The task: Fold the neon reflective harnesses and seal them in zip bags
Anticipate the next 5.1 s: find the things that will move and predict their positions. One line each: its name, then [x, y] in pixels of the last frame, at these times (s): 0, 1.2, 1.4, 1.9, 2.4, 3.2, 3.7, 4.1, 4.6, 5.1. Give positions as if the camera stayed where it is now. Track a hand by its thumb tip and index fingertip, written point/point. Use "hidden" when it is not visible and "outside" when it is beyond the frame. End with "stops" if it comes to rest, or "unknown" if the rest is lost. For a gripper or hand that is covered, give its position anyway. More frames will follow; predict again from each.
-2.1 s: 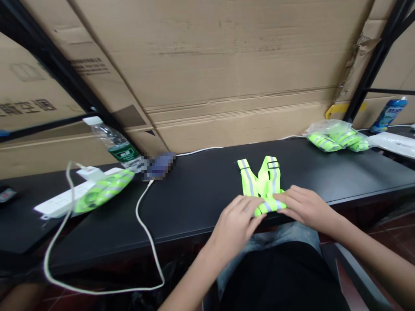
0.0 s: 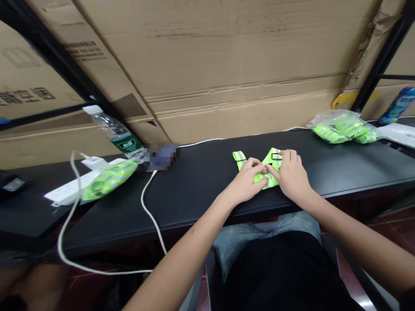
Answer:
neon reflective harness: [265, 171] [264, 172] [268, 171] [267, 171] [269, 170] [276, 188] [273, 174] [271, 172] [269, 171] [271, 168]
left hand: [267, 179]/[269, 177] [259, 168]/[264, 168] [261, 166]/[265, 169] [264, 167]/[266, 170] [262, 167]/[267, 166] [276, 206]/[279, 190] [275, 171]/[268, 171] [270, 163]/[270, 156] [270, 181]/[272, 164] [266, 175]/[268, 165]
right hand: [269, 164]/[278, 155] [270, 164]/[264, 168] [276, 155]/[267, 163] [269, 161]/[269, 163] [274, 188]/[269, 172] [281, 204]/[283, 195] [279, 168]/[278, 171] [276, 160]/[276, 164] [275, 171]/[270, 165] [271, 175]/[269, 162]

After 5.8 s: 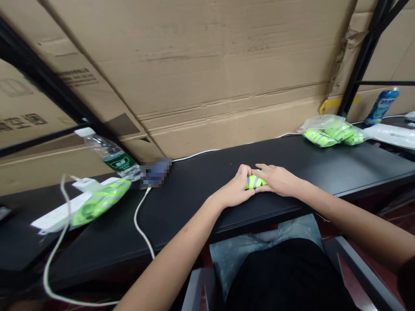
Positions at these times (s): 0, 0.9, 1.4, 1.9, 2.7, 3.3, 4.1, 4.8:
neon reflective harness: [256, 181] [265, 181] [299, 175] [294, 171] [298, 204] [287, 199] [267, 188] [263, 187]
clear zip bag with red seal: [323, 122] [323, 122] [326, 119] [273, 147] [242, 179] [229, 186] [234, 189] [237, 191]
left hand: [255, 189]/[252, 178] [258, 162]/[259, 164] [321, 135]/[325, 132] [272, 165]/[264, 166] [265, 205]/[259, 165] [257, 208]/[255, 164] [255, 208]/[262, 170] [265, 201]/[262, 163]
right hand: [255, 191]/[251, 172] [268, 190]/[259, 180] [295, 177]/[292, 172] [296, 176]/[288, 167] [309, 208]/[289, 202] [306, 197]/[281, 196] [279, 188]/[260, 183] [266, 182]/[262, 182]

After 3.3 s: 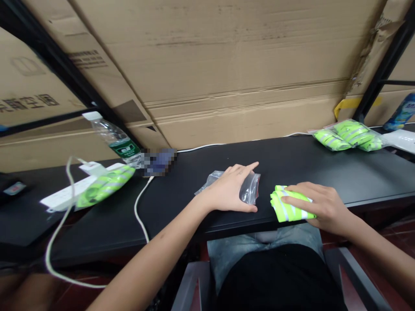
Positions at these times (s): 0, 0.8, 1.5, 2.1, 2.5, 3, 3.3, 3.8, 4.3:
neon reflective harness: [291, 204] [270, 189] [266, 188] [270, 179] [266, 177] [269, 170] [268, 175] [263, 162] [261, 157]
clear zip bag with red seal: [230, 187] [235, 190] [239, 192] [245, 181] [246, 177] [251, 175] [254, 181] [253, 176] [256, 174]
left hand: [258, 210]/[260, 163] [256, 210]/[266, 170] [267, 204]/[267, 163] unknown
right hand: [312, 204]/[285, 200] [283, 191]/[263, 183] [269, 184]/[266, 183] [263, 184]/[266, 178] [258, 175]/[259, 174] [256, 159]/[269, 160] [251, 158]/[262, 154] [262, 144]/[272, 136] [276, 145]/[277, 147]

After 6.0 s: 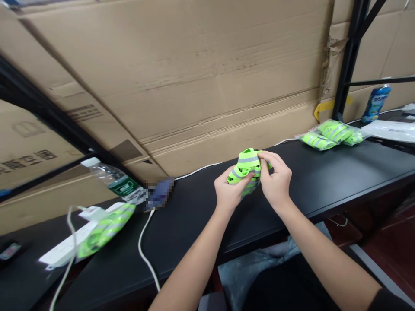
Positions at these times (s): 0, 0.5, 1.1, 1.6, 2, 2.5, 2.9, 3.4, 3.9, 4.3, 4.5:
neon reflective harness: [248, 170] [249, 171] [266, 191] [269, 195] [271, 193] [272, 193] [270, 191] [269, 194] [268, 193] [264, 193] [263, 193]
clear zip bag with red seal: [246, 185] [227, 186] [241, 188] [239, 189] [237, 191] [239, 192] [238, 193] [239, 196] [239, 195] [234, 194] [235, 194]
left hand: [254, 173]/[247, 167] [253, 178]/[249, 168] [271, 205]/[263, 178] [267, 205]/[268, 193] [272, 204]/[271, 192] [272, 204]/[279, 194] [272, 202]/[278, 193] [271, 205]/[266, 182] [275, 203]/[268, 181] [271, 206]/[264, 182] [270, 204]/[263, 188]
right hand: [264, 158]/[256, 154] [250, 160]/[253, 155] [262, 201]/[264, 186] [284, 197]/[273, 196] [286, 186]/[276, 186] [278, 177]/[274, 179] [272, 181]/[269, 176] [278, 196]/[269, 190] [272, 199]/[264, 193] [269, 201]/[259, 193] [266, 199]/[256, 193]

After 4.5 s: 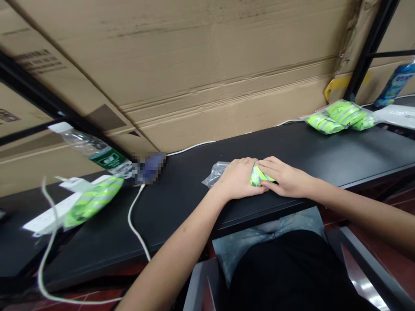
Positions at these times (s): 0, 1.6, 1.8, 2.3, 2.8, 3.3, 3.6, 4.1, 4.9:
neon reflective harness: [259, 175] [226, 176] [229, 176] [242, 171] [239, 122] [230, 95] [220, 99] [218, 100] [225, 103]
clear zip bag with red seal: [228, 175] [232, 176] [235, 178] [245, 170] [239, 122] [230, 94] [220, 96] [218, 98] [224, 101]
left hand: [266, 187]/[259, 171] [262, 186]/[263, 168] [263, 188]/[267, 171] [252, 170]/[269, 161] [224, 71]/[250, 94] [216, 70]/[216, 69] [207, 68]/[205, 61] [199, 65]/[197, 62] [206, 72]/[201, 68]
right hand: [262, 182]/[251, 175] [265, 194]/[250, 190] [268, 189]/[260, 190] [270, 173]/[262, 161] [247, 90]/[252, 98] [242, 69]/[248, 74] [236, 83]/[237, 87] [234, 66]/[238, 74] [240, 79]/[243, 84]

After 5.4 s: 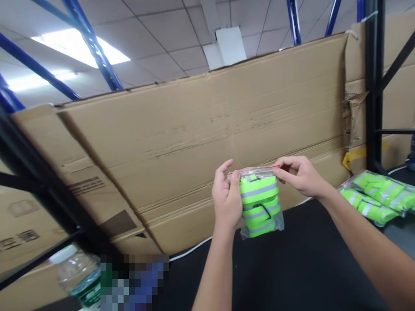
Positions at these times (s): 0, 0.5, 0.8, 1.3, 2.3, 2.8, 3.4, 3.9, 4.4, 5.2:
neon reflective harness: [261, 204] [279, 196] [268, 203] [268, 234] [272, 245] [288, 285] outside outside outside outside
clear zip bag with red seal: [260, 201] [277, 193] [268, 199] [268, 230] [274, 241] [290, 284] outside outside outside outside
left hand: [240, 171]/[234, 162] [263, 188]/[260, 179] [262, 186]/[262, 181] [262, 198]/[265, 202] [278, 205]/[278, 210] [283, 223]/[282, 228] [252, 256]/[255, 256] [260, 271]/[264, 267] [263, 275]/[264, 277] [261, 277]/[264, 279]
right hand: [272, 171]/[274, 176] [281, 160]/[280, 165] [277, 168]/[275, 176] [274, 199]/[274, 202] [278, 208]/[274, 205] [268, 217]/[267, 217] [288, 240]/[291, 257] [289, 249]/[295, 260] [288, 253]/[293, 260] [285, 263]/[289, 268]

